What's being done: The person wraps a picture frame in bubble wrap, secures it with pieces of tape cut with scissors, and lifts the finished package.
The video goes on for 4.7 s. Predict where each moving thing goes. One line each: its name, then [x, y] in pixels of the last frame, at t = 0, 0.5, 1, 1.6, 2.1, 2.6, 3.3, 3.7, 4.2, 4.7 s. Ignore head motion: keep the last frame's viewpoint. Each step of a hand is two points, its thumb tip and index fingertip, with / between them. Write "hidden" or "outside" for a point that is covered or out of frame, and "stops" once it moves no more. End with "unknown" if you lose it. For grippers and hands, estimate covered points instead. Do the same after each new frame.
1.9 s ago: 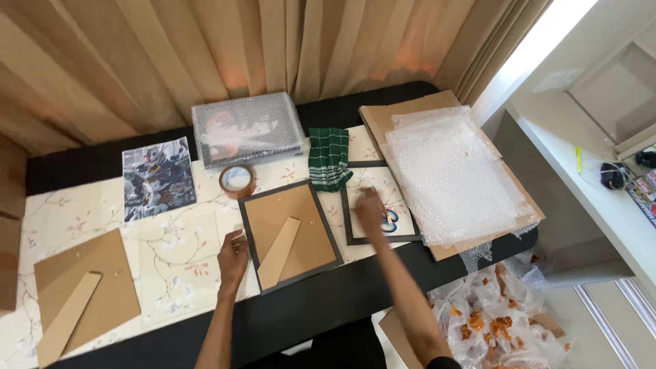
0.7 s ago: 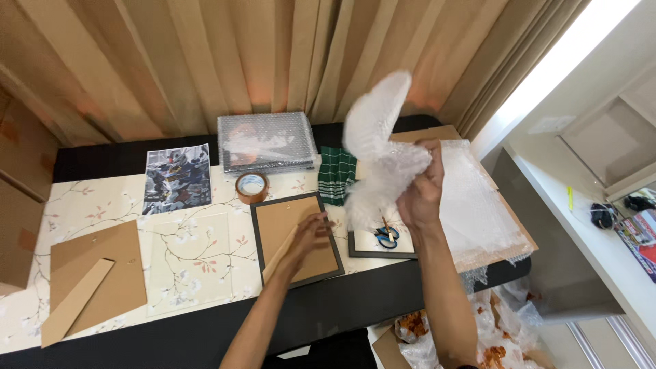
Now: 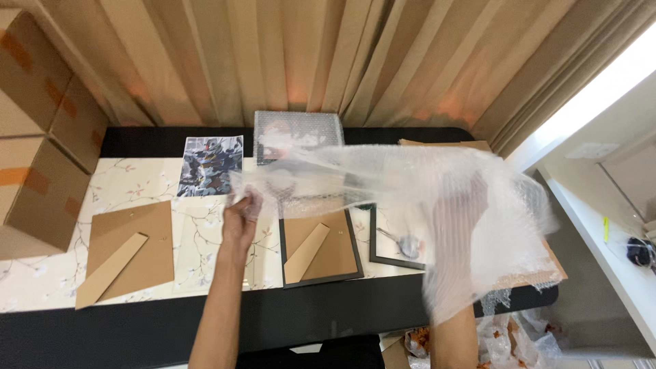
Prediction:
bubble wrap sheet: [410, 195] [308, 226] [285, 232] [364, 226] [350, 224] [358, 223] [355, 224] [356, 225] [354, 225] [352, 221]
left hand: [252, 200]/[239, 189] [209, 254]/[200, 245] [208, 248]/[205, 249] [254, 261]/[250, 250] [255, 238]/[268, 237] [296, 242]/[290, 244] [297, 240]/[285, 234] [290, 237]/[278, 239] [288, 245]/[279, 245] [284, 239]/[277, 239]
right hand: [444, 200]/[445, 190] [410, 235]/[435, 229] [373, 246]/[363, 226] [472, 236]/[477, 235] [386, 262]/[387, 258] [301, 286]/[295, 265] [313, 273]/[316, 281] [324, 273]/[318, 266] [333, 263]/[351, 247] [341, 253]/[366, 244]

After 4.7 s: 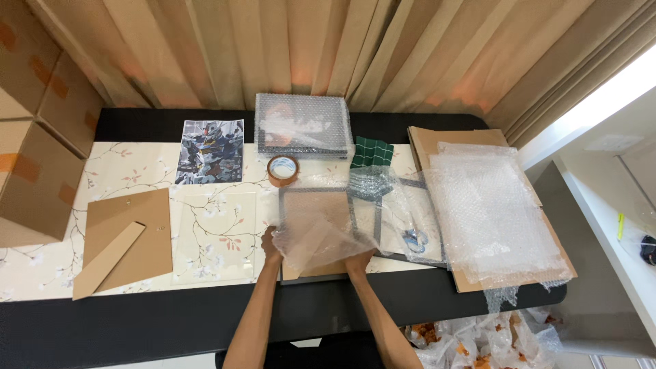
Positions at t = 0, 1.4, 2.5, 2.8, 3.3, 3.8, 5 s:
black picture frame with cardboard back: [318, 234] [285, 227] [288, 243] [289, 243] [292, 242] stops
bubble wrap sheet: [356, 217] [337, 245] [337, 245] [337, 245] [334, 247] [331, 250] [337, 248]
left hand: [285, 231]/[277, 230] [247, 222]/[242, 224] [254, 234]/[248, 237] [257, 237]/[251, 238] [247, 242]/[248, 239] [243, 247]/[244, 241] [252, 251]/[255, 240]
right hand: [343, 246]/[369, 238] [319, 225]/[327, 221] [325, 248]/[330, 248] [328, 243]/[330, 243] [330, 244]/[334, 243] [330, 246]/[334, 247] [330, 252]/[336, 239]

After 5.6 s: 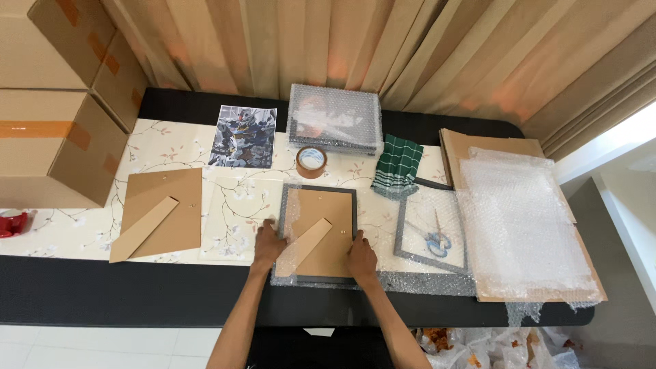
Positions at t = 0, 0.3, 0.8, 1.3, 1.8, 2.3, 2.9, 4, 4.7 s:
black picture frame with cardboard back: [317, 235] [317, 234] [299, 228] [299, 217] [335, 220] [339, 238] [334, 245] [337, 249] [328, 236]
bubble wrap sheet: [369, 240] [371, 239] [363, 235] [367, 242] [378, 245] [371, 248] [363, 258] [365, 257] [349, 251]
left hand: [289, 240]/[276, 225] [289, 238]/[275, 226] [277, 231]/[261, 215] [297, 218]/[288, 195] [347, 225]/[337, 191] [384, 253]/[387, 223] [373, 286]/[382, 260] [303, 239]/[298, 227] [315, 218]/[304, 213]
right hand: [354, 249]/[361, 233] [354, 251]/[362, 234] [332, 256]/[335, 244] [321, 212]/[322, 207] [342, 182]/[349, 184] [378, 210]/[378, 216] [379, 225]/[379, 234] [378, 236]/[382, 227] [360, 241]/[360, 235]

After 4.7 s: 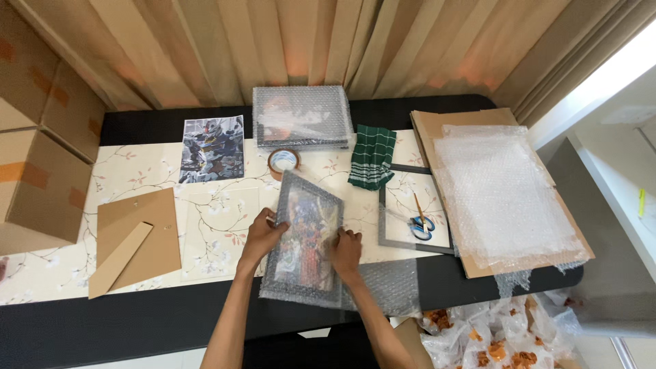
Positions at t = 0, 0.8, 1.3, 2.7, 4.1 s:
black picture frame with cardboard back: [304, 240] [323, 241] [334, 258] [323, 255] [325, 260]
left hand: [287, 224]/[276, 221] [358, 237]/[345, 210] [378, 262]/[374, 244] [299, 231]/[292, 230] [288, 274]/[308, 270]
right hand: [339, 238]/[339, 233] [356, 221]/[348, 222] [380, 236]/[374, 239] [360, 238]/[371, 233] [380, 249]/[372, 247]

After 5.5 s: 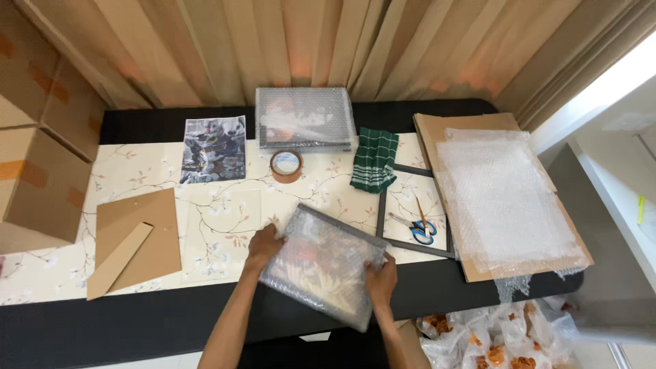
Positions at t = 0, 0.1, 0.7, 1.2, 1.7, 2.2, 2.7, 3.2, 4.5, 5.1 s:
black picture frame with cardboard back: [323, 264] [319, 263] [312, 263] [313, 262] [319, 256] stops
bubble wrap sheet: [323, 265] [318, 264] [311, 264] [312, 263] [319, 257] stops
roll of brown tape: [286, 166] [286, 166] [286, 166] [286, 166] [286, 166] [286, 166] [290, 165] [303, 186] [303, 210] [299, 224]
left hand: [286, 234]/[276, 233] [280, 246]/[267, 243] [271, 259]/[257, 246] [270, 259]/[257, 246] [274, 253]/[264, 244] [272, 203]/[267, 197] [285, 184]/[292, 174] [293, 209]/[299, 207] [302, 201]/[305, 203] [291, 198]/[295, 204]
right hand: [367, 257]/[385, 252] [361, 249]/[378, 240] [376, 235]/[375, 223] [405, 265]/[401, 246] [360, 236]/[371, 228] [365, 221]/[372, 212] [349, 221]/[347, 218] [313, 207]/[313, 196] [312, 219]/[313, 218] [301, 231]/[298, 230]

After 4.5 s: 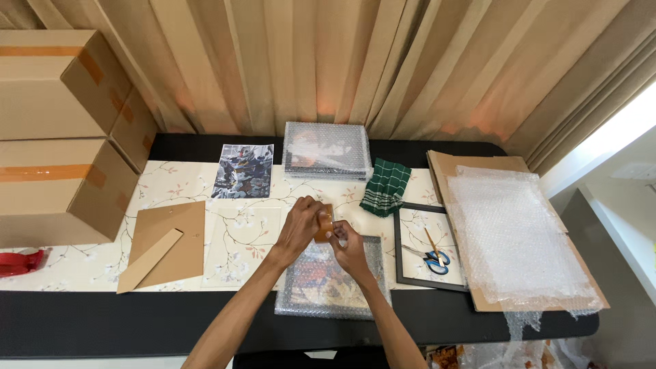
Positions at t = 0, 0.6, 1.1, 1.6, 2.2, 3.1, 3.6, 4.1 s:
roll of brown tape: [322, 222] [317, 234] [319, 241] [322, 231] [327, 202] stops
blue-handled scissors: [432, 259] [432, 259] [432, 259] [432, 259] [432, 259] [427, 242] [396, 217] [363, 194]
left hand: [322, 214]/[324, 215] [312, 210]/[315, 215] [316, 207]/[314, 213] [324, 196]/[323, 201] [331, 182]/[330, 184] [331, 182]/[329, 185] stops
right hand: [329, 231]/[330, 230] [319, 240]/[316, 240] [324, 238]/[328, 251] [328, 222]/[331, 235] [401, 237]/[402, 233] [430, 250]/[430, 239] [393, 228]/[394, 209] [360, 211]/[360, 189]

